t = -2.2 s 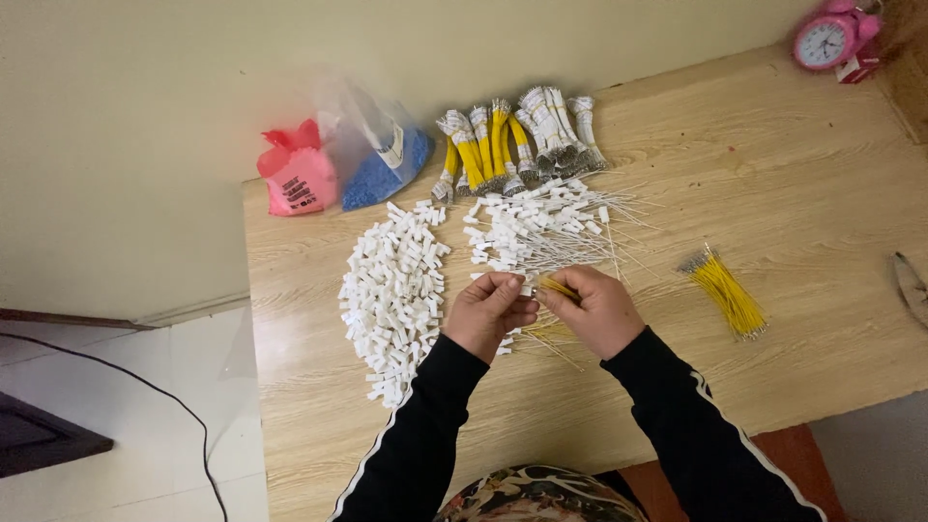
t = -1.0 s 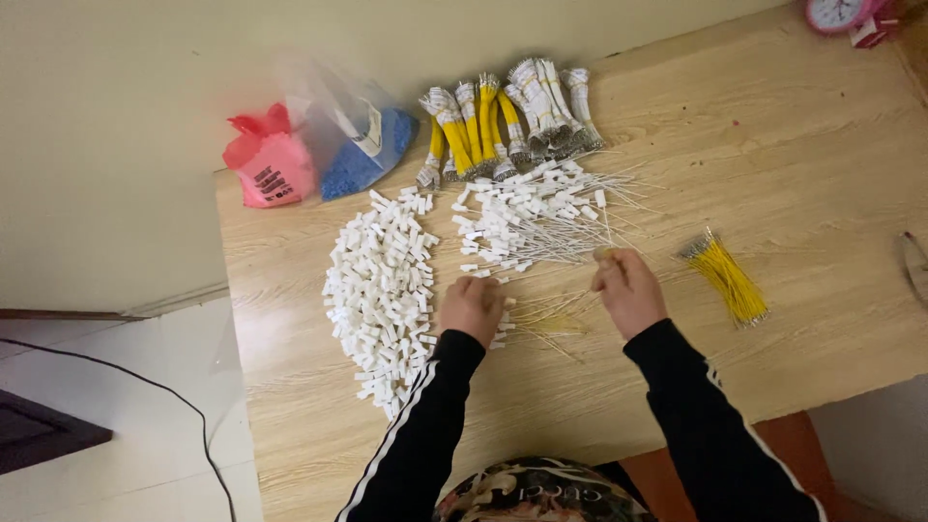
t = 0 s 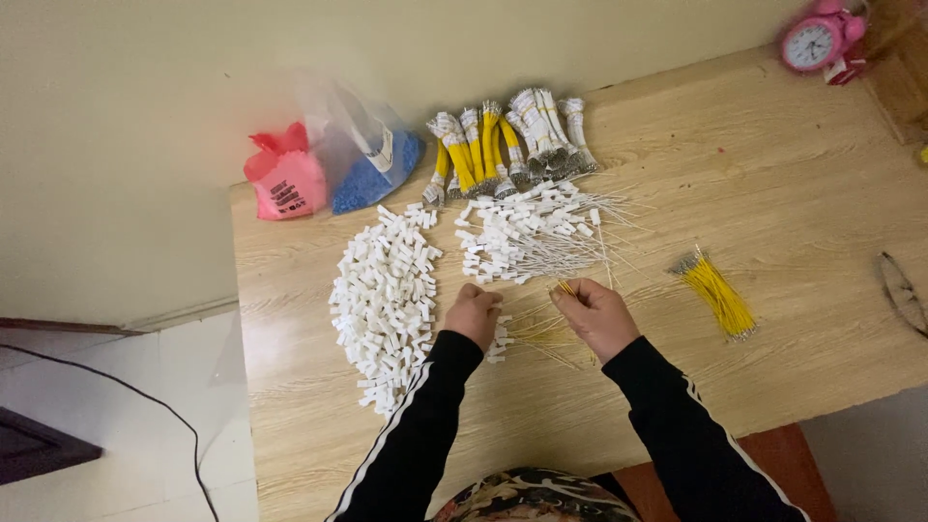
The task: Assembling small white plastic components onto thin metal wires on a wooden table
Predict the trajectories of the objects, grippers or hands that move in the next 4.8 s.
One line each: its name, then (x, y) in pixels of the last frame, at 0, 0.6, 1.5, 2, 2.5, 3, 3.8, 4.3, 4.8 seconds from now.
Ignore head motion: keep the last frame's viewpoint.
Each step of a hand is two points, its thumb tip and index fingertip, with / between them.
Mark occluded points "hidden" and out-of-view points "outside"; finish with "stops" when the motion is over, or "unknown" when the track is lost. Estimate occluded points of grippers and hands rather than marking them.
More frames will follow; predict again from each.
small bunch of yellow wires: (568, 290) (557, 288) (548, 293) (551, 293) (546, 291) (559, 299) (616, 231) (546, 283) (549, 291)
white connector with wire: (489, 293) (514, 293) (513, 293) (516, 296) (521, 296) (509, 311) hidden hidden hidden
white connector with wire: (594, 218) (594, 218) (594, 218) (594, 218) (594, 218) (594, 218) (600, 203) (503, 279) (510, 294)
left hand: (498, 310)/(498, 300) (517, 294)/(519, 294) (508, 293)/(511, 273) (510, 297)/(511, 278) (514, 299)/(509, 285) (508, 318)/(506, 309) (500, 306)/(499, 295) (494, 279)/(495, 271) (508, 302)/(510, 291)
right hand: (553, 297)/(555, 303) (543, 285)/(539, 294) (538, 297)/(538, 291) (538, 296)/(537, 291) (540, 299)/(538, 296) (545, 304)/(542, 301) (604, 233)/(614, 240) (542, 281)/(538, 287) (546, 294)/(543, 292)

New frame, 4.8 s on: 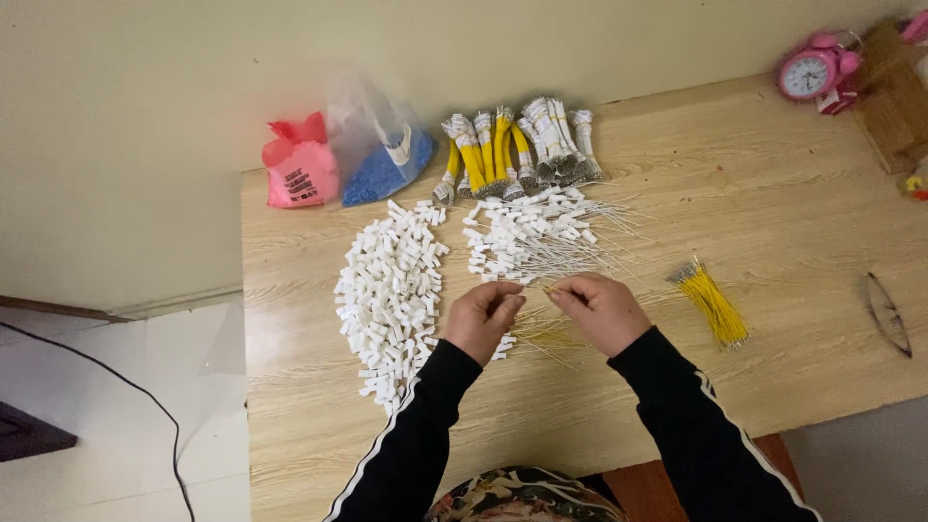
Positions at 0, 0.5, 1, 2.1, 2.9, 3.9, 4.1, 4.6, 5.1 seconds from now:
small bunch of yellow wires: (558, 291) (550, 292) (551, 294) (554, 297) (560, 297) (535, 299) (554, 285) (603, 242) (618, 230)
white connector with wire: hidden hidden hidden hidden hidden hidden hidden (590, 239) (603, 222)
left hand: (517, 300)/(520, 290) (518, 297)/(523, 298) (521, 296)/(526, 298) (506, 282)/(519, 290) (513, 286)/(521, 298) (513, 291)/(516, 302) (513, 291)/(513, 301) (505, 319)/(500, 313) (502, 308)/(498, 298)
right hand: (555, 294)/(553, 293) (548, 293)/(542, 297) (537, 299)/(535, 294) (541, 302)/(546, 298) (548, 303)/(548, 299) (527, 305)/(533, 305) (542, 286)/(546, 287) (596, 248)/(607, 251) (611, 234)/(619, 243)

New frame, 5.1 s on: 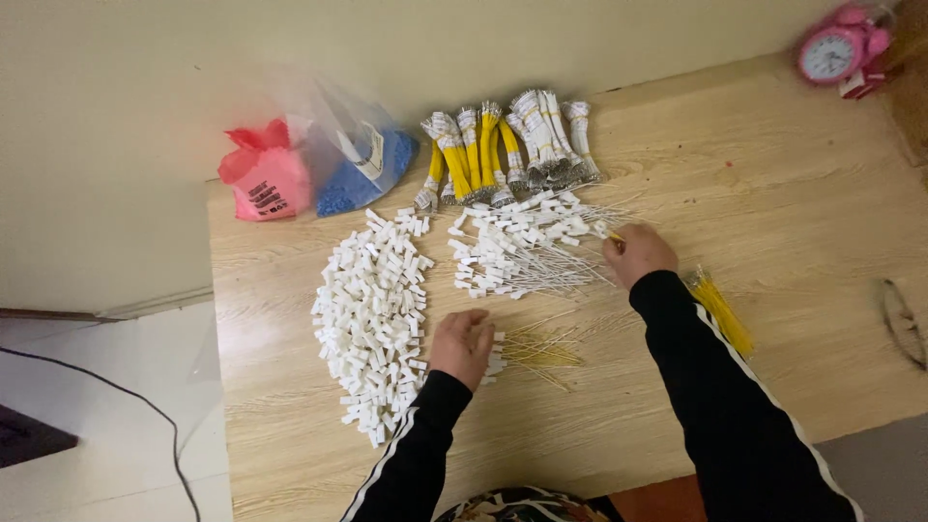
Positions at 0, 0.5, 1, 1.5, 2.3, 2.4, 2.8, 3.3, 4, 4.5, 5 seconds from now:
small bunch of yellow wires: (616, 238) (538, 277) (527, 306) (527, 324) (539, 319) (542, 317) (536, 321) (546, 324) (536, 319) (531, 340) (542, 336)
white connector with wire: (600, 229) (500, 278) (503, 305) (508, 319) (496, 320) (495, 321) (507, 322) (508, 325) (513, 327) (510, 345) (500, 350)
left hand: (491, 328)/(486, 315) (491, 284)/(493, 273) (496, 310)/(498, 300) (500, 320)/(505, 315) (501, 325)/(501, 309) (502, 327)/(500, 308) (499, 328)/(504, 310) (499, 332)/(506, 313) (505, 333)/(508, 315) (502, 350)/(504, 336) (504, 360)/(504, 349)
right hand: (609, 243)/(618, 251) (529, 282)/(535, 280) (528, 307)/(519, 303) (523, 327)/(517, 319) (526, 325)/(530, 312) (531, 324)/(533, 313) (528, 327)/(531, 318) (533, 330)/(534, 328) (529, 331)/(531, 330) (522, 346)/(529, 348) (537, 340)/(534, 338)

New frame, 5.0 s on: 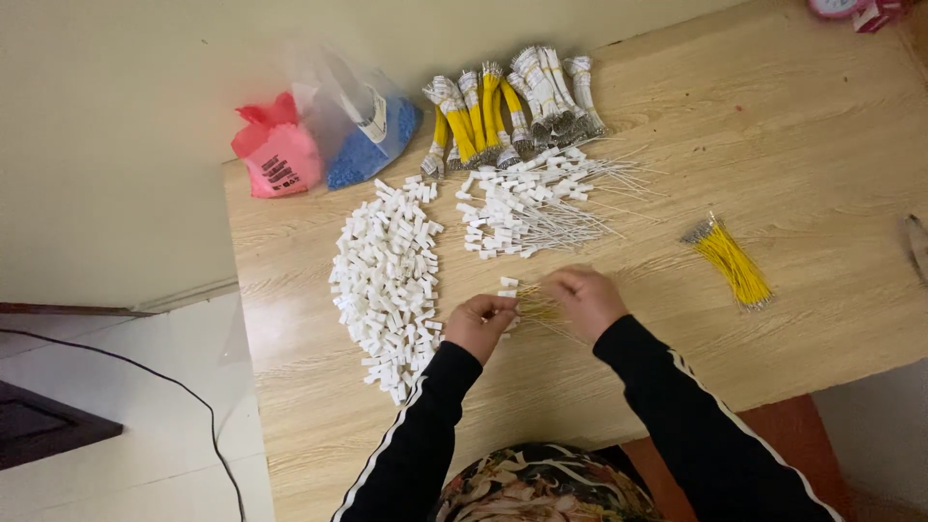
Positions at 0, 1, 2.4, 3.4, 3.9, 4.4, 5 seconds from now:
small bunch of yellow wires: (551, 287) (566, 274) (539, 275) (541, 278) (543, 285) (540, 289) (579, 266)
white connector with wire: hidden (502, 261) (518, 272) (515, 278) (521, 287) (523, 296) hidden
left hand: (516, 315)/(515, 305) (535, 285)/(522, 276) (518, 275)/(519, 268) (504, 271)/(512, 269) (512, 278)/(519, 277) (517, 292)/(517, 289) (471, 252)/(472, 237)
right hand: (546, 290)/(543, 290) (565, 276)/(561, 271) (532, 277)/(532, 268) (529, 280)/(528, 279) (541, 287)/(541, 286) (543, 292)/(541, 286) (576, 264)/(572, 264)

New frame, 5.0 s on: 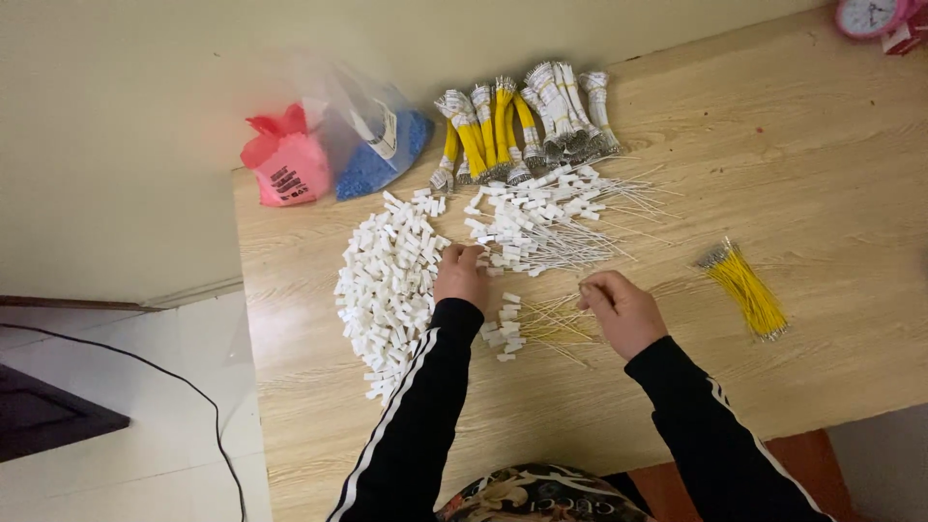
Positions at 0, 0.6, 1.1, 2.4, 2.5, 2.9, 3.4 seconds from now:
small bunch of yellow wires: (589, 290) (568, 286) (544, 304) hidden hidden hidden hidden
white connector with wire: (480, 254) (476, 262) (518, 304) (523, 308) (525, 310) (519, 316) (510, 315)
left hand: (479, 268)/(481, 253) (478, 271)/(475, 258) (516, 313)/(511, 293) (514, 305)/(517, 294) (515, 306)/(518, 297) (510, 312)/(509, 306) (506, 325)/(509, 318)
right hand: (585, 289)/(582, 288) (563, 290)/(558, 284) (542, 306)/(540, 299) (547, 312)/(544, 309) (544, 314)/(542, 311) (531, 318)/(533, 314) (731, 273)/(753, 272)

